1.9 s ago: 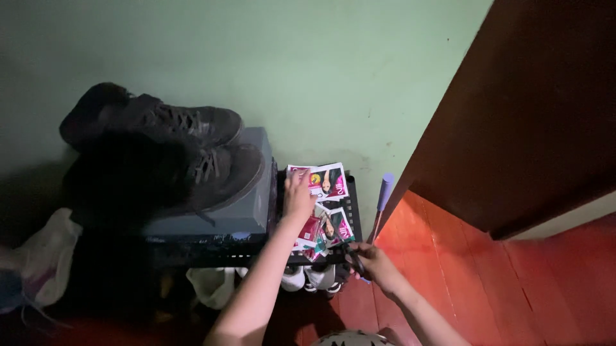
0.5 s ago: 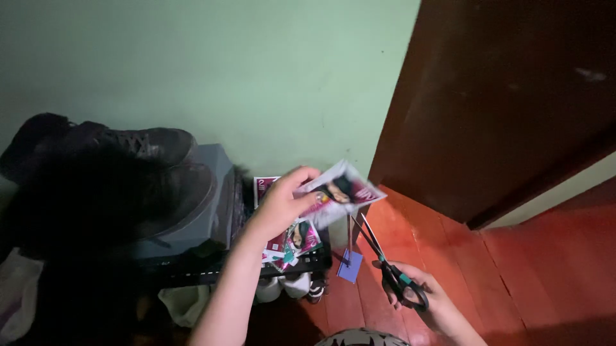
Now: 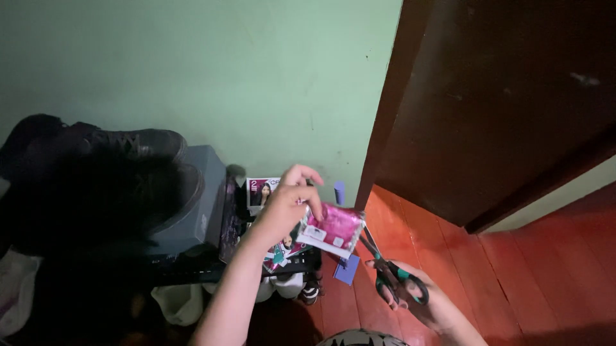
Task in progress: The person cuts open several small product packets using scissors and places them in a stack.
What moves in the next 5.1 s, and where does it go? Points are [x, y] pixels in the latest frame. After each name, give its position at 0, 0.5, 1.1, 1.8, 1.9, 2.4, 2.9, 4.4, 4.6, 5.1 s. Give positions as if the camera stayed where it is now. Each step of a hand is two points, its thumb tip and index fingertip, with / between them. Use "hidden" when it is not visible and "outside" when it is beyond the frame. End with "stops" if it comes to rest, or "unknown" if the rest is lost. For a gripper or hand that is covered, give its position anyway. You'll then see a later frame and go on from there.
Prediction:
black and teal scissors: [385, 267] [391, 261] [395, 259] [405, 269] stops
pink shampoo sachet: [332, 229] [352, 226] [355, 216] [356, 213] [357, 216] [360, 215] [356, 222] [367, 222] stops
left hand: [312, 211]/[316, 216] [322, 215]/[332, 222] [350, 210]/[355, 177] [352, 213]/[370, 191] [354, 219]/[373, 194] [355, 215]/[371, 202] [357, 216]/[371, 203] [365, 223]/[383, 201] stops
right hand: [410, 280]/[370, 266] [419, 271]/[378, 266] [417, 271]/[381, 255] [425, 287]/[397, 266] [422, 287]/[397, 267] [426, 287]/[397, 269] [415, 290]/[396, 267] [418, 293]/[404, 269] [417, 293]/[404, 268] [415, 293]/[400, 265]

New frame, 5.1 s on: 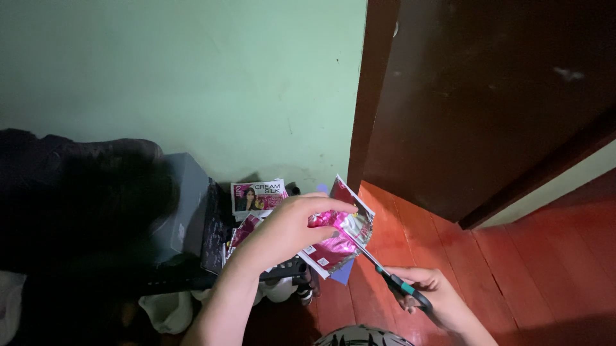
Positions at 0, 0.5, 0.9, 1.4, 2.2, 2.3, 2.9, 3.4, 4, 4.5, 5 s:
black and teal scissors: [385, 274] [382, 272] [379, 269] [378, 268] [378, 267] [378, 267] [366, 263] [336, 263] [328, 256] [330, 248] [338, 240]
pink shampoo sachet: [339, 231] [330, 232] [326, 235] [329, 239] [328, 247] [325, 247] [294, 246] [251, 254] [237, 239] stops
left hand: [336, 234]/[353, 210] [335, 234]/[352, 212] [335, 239]/[352, 215] [340, 243]/[356, 217] [342, 247]/[359, 220] [341, 247]/[358, 221] [321, 245]/[329, 212] [258, 248]/[255, 233] [247, 220]/[247, 218] [267, 202]/[261, 185] [254, 200]/[258, 196]
right hand: [399, 296]/[384, 268] [396, 293]/[382, 268] [394, 289]/[379, 264] [393, 286]/[379, 263] [394, 284]/[378, 260] [394, 287]/[377, 261] [382, 281]/[367, 260] [351, 278]/[336, 262] [338, 272]/[328, 257] [335, 259]/[328, 252] [345, 250]/[338, 247]

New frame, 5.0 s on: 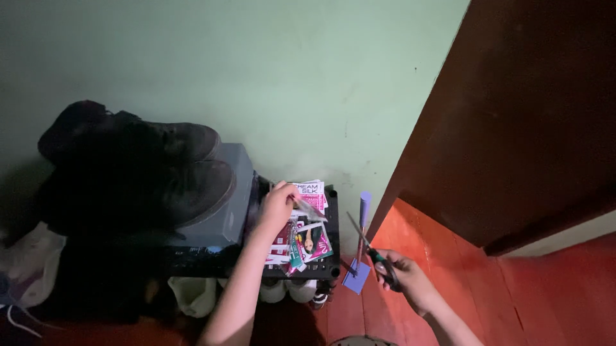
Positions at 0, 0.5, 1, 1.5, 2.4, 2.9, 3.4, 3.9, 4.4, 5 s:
black and teal scissors: [372, 252] [376, 258] [409, 279] [433, 295] stops
pink Cream Silk sachet: [306, 206] [326, 210] [379, 221] [439, 226] [444, 233] [446, 230] [447, 229] [444, 230] [450, 234] [454, 234]
left hand: [292, 199]/[297, 195] [317, 209]/[313, 188] [353, 219]/[369, 200] [395, 235]/[421, 207] [400, 238]/[425, 211] [400, 238]/[426, 208] [400, 236]/[426, 208] [397, 238]/[426, 209] [402, 246]/[432, 215] [408, 248]/[440, 219]
right hand: [378, 263]/[370, 258] [389, 268]/[364, 260] [429, 305]/[399, 272] [456, 325]/[427, 293] [445, 326]/[430, 289] [446, 322]/[431, 289] [447, 319]/[433, 289] [449, 321]/[434, 291] stops

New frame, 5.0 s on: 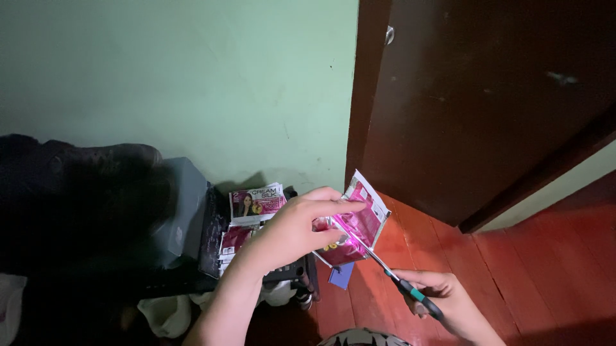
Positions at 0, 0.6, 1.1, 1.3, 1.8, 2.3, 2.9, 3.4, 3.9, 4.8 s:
black and teal scissors: [392, 275] [401, 275] [428, 286] [440, 291] [438, 288] [402, 275] [359, 272] [344, 272] [337, 273] [335, 272]
pink Cream Silk sachet: [352, 221] [367, 219] [415, 219] [426, 223] [425, 222] [364, 219] [300, 227] [282, 229] [271, 236] [275, 235]
left hand: [341, 238]/[366, 204] [356, 234]/[381, 203] [397, 224]/[424, 205] [413, 220]/[437, 212] [401, 222]/[434, 210] [347, 224]/[370, 205] [285, 239]/[306, 212] [266, 243]/[284, 216] [256, 251]/[273, 225] [258, 250]/[276, 224]
right hand: [410, 301]/[394, 272] [417, 299]/[402, 272] [441, 306]/[425, 283] [456, 317]/[440, 291] [454, 317]/[436, 286] [417, 298]/[402, 272] [374, 292]/[360, 267] [361, 290]/[347, 266] [355, 290]/[338, 266] [351, 290]/[333, 265]

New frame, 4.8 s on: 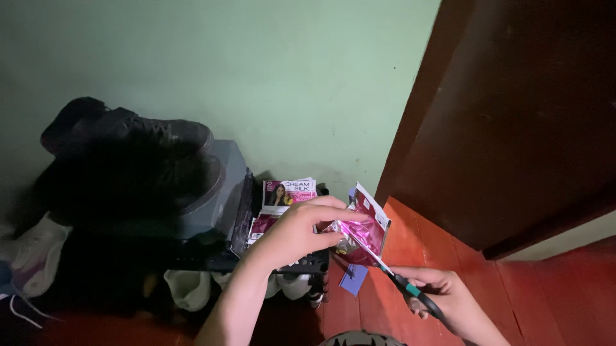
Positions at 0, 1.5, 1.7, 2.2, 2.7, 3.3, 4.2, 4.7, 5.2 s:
black and teal scissors: [393, 276] [369, 270] [363, 270] [366, 266] [374, 265] [373, 267] [364, 265] [413, 232] [458, 237]
pink Cream Silk sachet: [361, 228] [335, 248] [310, 246] [283, 246] [288, 235] [287, 225] [303, 216] stops
pink Cream Silk sachet: [287, 194] [287, 194] [287, 194] [287, 194] [287, 194] [287, 194] [300, 200] [370, 241] [413, 241]
left hand: [341, 240]/[365, 217] [332, 255]/[348, 229] [310, 244]/[321, 220] [280, 241]/[277, 229] [282, 215]/[284, 214] [317, 241]/[313, 223] [289, 190]/[292, 192] [347, 235]/[354, 238] [405, 246]/[412, 232]
right hand: [410, 296]/[391, 269] [382, 288]/[367, 268] [378, 286]/[364, 270] [375, 279]/[367, 268] [382, 278]/[374, 269] [379, 278]/[372, 272] [371, 275]/[366, 274] [403, 250]/[401, 237] [433, 257]/[440, 236]

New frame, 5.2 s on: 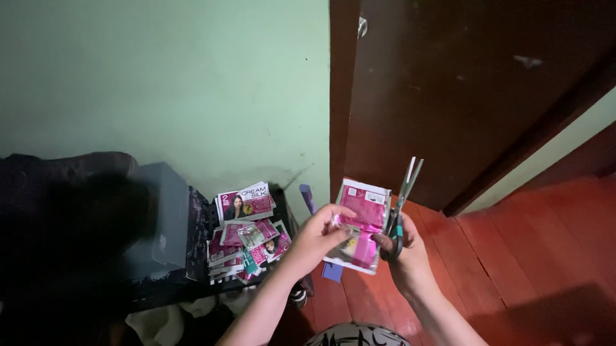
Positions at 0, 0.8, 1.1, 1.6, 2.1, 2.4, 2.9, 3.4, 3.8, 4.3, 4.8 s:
black and teal scissors: [398, 212] [383, 263] [380, 263] [379, 266] [377, 265] [376, 264] [374, 265] [373, 266] [371, 266] [369, 268] [365, 267]
pink Cream Silk sachet: [358, 226] [334, 214] [332, 218] [329, 225] [328, 224] [326, 224] [322, 225] [314, 230] [316, 234] stops
left hand: [349, 234]/[353, 218] [318, 218]/[334, 197] [320, 221]/[335, 202] [320, 224]/[340, 202] [322, 225]/[339, 202] [320, 226]/[338, 201] [317, 225]/[335, 201] [309, 230]/[330, 208] [313, 242]/[333, 218] [314, 247]/[332, 225] [315, 249]/[335, 227]
right hand: [378, 238]/[383, 214] [393, 286]/[375, 258] [390, 282]/[374, 258] [391, 287]/[373, 261] [391, 290]/[373, 261] [390, 288]/[373, 261] [391, 290]/[371, 260] [390, 293]/[370, 263] [388, 292]/[367, 262] [389, 291]/[367, 263] [383, 293]/[361, 265]

